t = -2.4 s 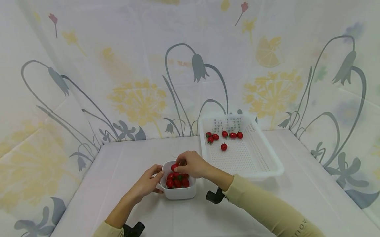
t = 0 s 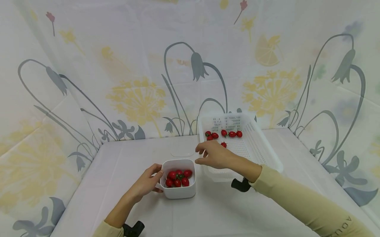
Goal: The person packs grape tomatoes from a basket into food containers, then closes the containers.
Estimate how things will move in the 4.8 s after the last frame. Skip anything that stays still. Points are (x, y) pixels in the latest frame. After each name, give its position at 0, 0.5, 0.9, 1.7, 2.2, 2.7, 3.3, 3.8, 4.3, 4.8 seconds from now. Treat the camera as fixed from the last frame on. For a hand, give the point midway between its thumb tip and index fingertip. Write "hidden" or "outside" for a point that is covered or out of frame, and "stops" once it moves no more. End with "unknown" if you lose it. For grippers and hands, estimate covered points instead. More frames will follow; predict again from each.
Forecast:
right hand: (198, 157) (215, 147) (224, 141) (232, 133) (230, 135) (225, 142) (223, 145) (222, 141) (223, 139) (223, 136)

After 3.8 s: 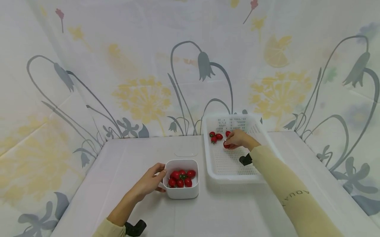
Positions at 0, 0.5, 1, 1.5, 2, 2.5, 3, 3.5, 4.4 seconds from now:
red grape tomato: (227, 145) (227, 142) (228, 141) (226, 142) (224, 143) (218, 147) (209, 155) (202, 160) (193, 166)
right hand: (227, 142) (227, 140) (228, 138) (227, 138) (225, 140) (218, 145) (209, 152) (203, 158) (193, 164)

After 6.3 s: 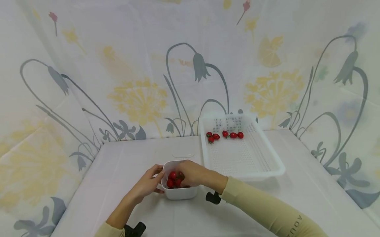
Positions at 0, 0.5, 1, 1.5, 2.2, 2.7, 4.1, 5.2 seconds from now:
red grape tomato: (240, 135) (240, 135) (240, 135) (240, 135) (240, 135) (241, 135) (239, 144) (233, 139)
right hand: (177, 180) (185, 170) (207, 144) (226, 128) (238, 124) (241, 129) (237, 144) (232, 138)

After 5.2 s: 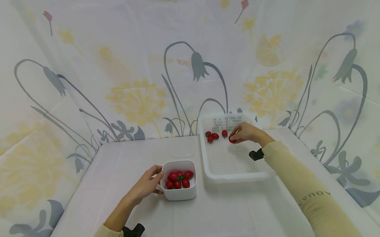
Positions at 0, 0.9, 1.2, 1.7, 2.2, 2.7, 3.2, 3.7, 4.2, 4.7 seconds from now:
red grape tomato: (232, 139) (228, 140) (226, 141) (222, 143) (214, 149) (206, 155) (198, 161) (191, 166) (182, 170) (172, 177)
right hand: (231, 138) (228, 138) (226, 139) (222, 141) (214, 148) (207, 153) (199, 159) (191, 165) (182, 170) (173, 176)

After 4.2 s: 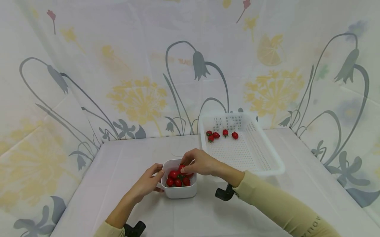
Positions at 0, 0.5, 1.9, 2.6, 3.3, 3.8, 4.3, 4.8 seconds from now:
red grape tomato: (183, 169) (172, 176) (176, 183) stops
right hand: (182, 168) (174, 174) (181, 177) (206, 156) (230, 132) (235, 129) (238, 133) (234, 134)

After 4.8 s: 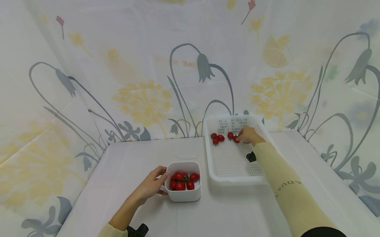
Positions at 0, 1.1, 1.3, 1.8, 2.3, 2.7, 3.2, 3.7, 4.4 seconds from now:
red grape tomato: (237, 140) (233, 141) (231, 140) (230, 140) (226, 142) (222, 145) (216, 153) (207, 161) (191, 172)
right hand: (240, 137) (232, 139) (231, 138) (230, 137) (226, 139) (223, 144) (217, 151) (208, 159) (192, 171)

